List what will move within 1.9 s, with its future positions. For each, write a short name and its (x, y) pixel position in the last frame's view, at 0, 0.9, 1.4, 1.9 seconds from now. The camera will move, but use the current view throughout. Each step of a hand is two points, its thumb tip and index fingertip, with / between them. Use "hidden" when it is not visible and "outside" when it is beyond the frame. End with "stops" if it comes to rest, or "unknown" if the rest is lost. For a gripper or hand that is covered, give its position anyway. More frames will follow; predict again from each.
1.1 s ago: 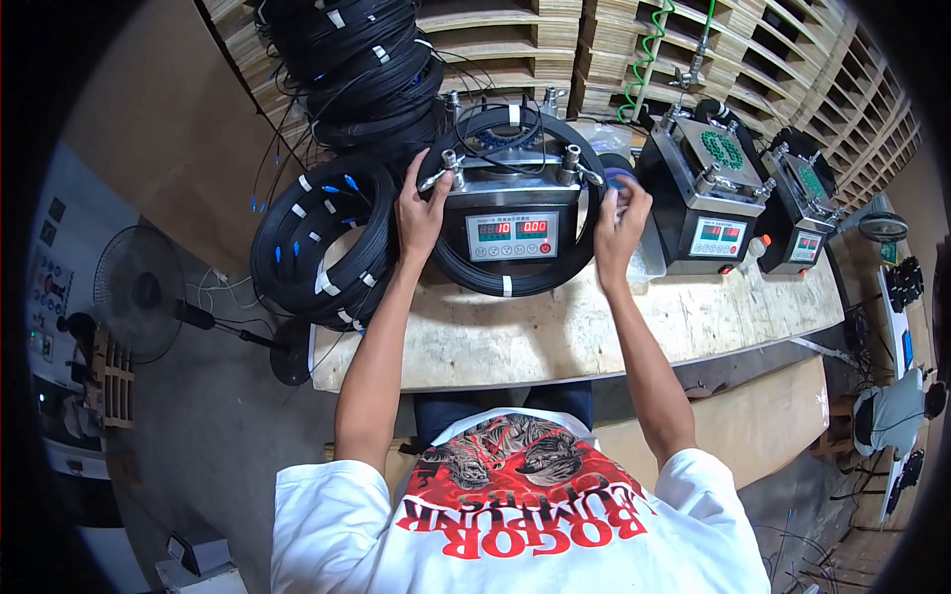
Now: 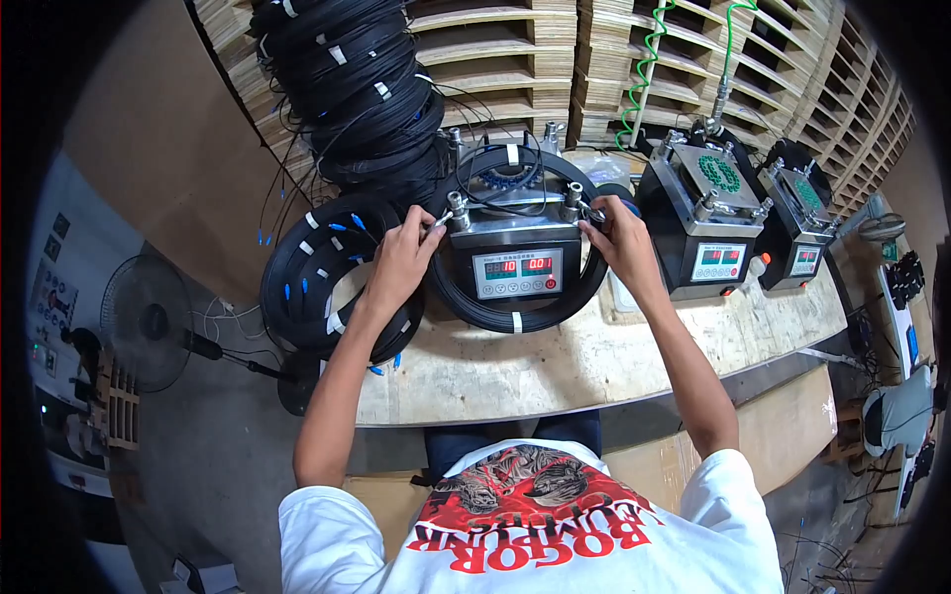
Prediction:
left hand: (439, 228)/(428, 226) (429, 134)/(431, 148) (443, 132)/(439, 142) (450, 135)/(432, 135)
right hand: (589, 220)/(601, 208) (586, 126)/(588, 130) (550, 127)/(560, 143) (538, 132)/(545, 128)

